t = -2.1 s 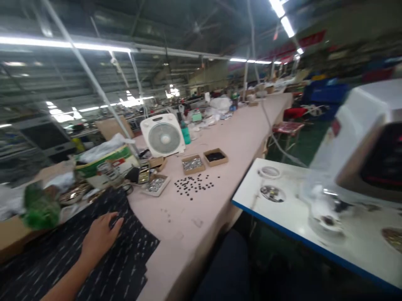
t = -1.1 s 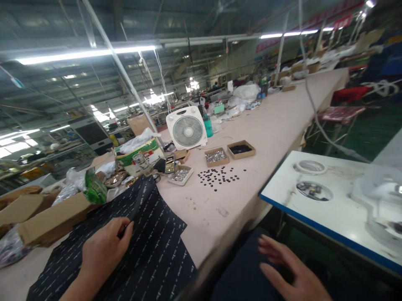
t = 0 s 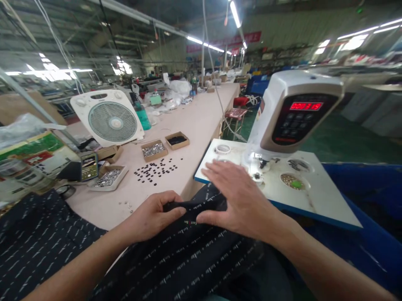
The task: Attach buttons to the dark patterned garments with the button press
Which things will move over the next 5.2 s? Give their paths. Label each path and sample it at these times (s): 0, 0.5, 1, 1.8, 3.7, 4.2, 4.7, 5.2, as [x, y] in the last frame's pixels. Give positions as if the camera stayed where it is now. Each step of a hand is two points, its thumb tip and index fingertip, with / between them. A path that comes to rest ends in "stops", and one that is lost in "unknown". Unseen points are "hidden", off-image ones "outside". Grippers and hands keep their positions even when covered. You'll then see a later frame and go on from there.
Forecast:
dark patterned garment: [185, 251] [199, 258] [206, 260] [219, 256] [191, 234] [224, 280] [226, 293] [223, 297]
small button: hidden hidden hidden hidden [166, 184] [231, 255] [229, 276] [229, 279]
left hand: [186, 210]/[183, 215] [183, 229]/[194, 215] [190, 224]/[195, 225] [204, 238]/[209, 231] [219, 256]/[217, 249] [215, 272]/[226, 270] [217, 289]/[227, 285] [214, 285]/[223, 286]
right hand: [203, 208]/[204, 175] [201, 218]/[198, 217] [205, 220]/[201, 213] [216, 235]/[219, 228] [167, 186]/[165, 188] [235, 262]/[230, 249] [235, 282]/[226, 260] [234, 284]/[225, 256]

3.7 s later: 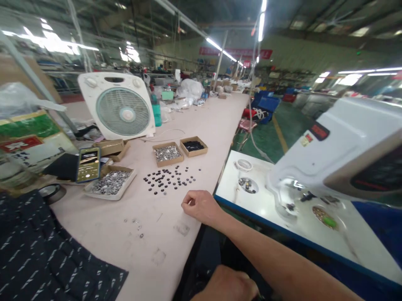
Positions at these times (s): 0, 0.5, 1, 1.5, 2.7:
dark patterned garment: [210, 272] outside outside outside outside
small button: [188, 203] outside outside outside hidden
right hand: [188, 206]/[186, 209] outside outside outside outside

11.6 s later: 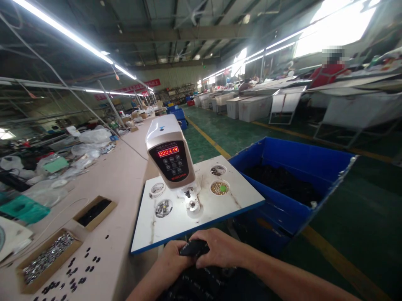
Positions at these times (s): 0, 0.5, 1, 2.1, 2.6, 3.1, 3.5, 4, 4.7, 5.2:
dark patterned garment: [204, 276] [201, 262] [198, 250] [196, 234] [196, 233] [193, 234] [194, 235] stops
left hand: [195, 259]/[192, 262] [198, 233]/[194, 237] [195, 218]/[197, 220] [193, 199]/[193, 200] [193, 199]/[193, 199] [193, 199]/[191, 202] [192, 199]/[191, 201] [189, 201]/[186, 199] stops
right hand: [200, 272]/[191, 249] [205, 230]/[202, 227] [195, 213]/[201, 217] [195, 200]/[194, 201] [193, 199]/[193, 202] [193, 198]/[191, 197] [193, 198]/[194, 200] [194, 198]/[194, 199] [196, 197]/[196, 196] [196, 197]/[196, 196]

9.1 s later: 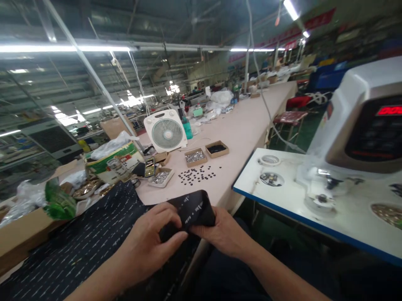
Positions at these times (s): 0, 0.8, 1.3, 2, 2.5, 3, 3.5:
dark patterned garment: [166, 230] [239, 249] [238, 253] [239, 235] [247, 254] [258, 278] outside
small button: hidden hidden hidden hidden [194, 183] [200, 186] [279, 278]
left hand: [181, 229]/[180, 226] [233, 213]/[232, 218] [228, 226]/[227, 229] [248, 237]/[251, 236] unknown
right hand: [188, 227]/[187, 216] [241, 228]/[241, 189] [256, 226]/[246, 225] [244, 226]/[234, 213] [193, 184]/[193, 185] [199, 187]/[198, 190] [280, 282]/[282, 275]

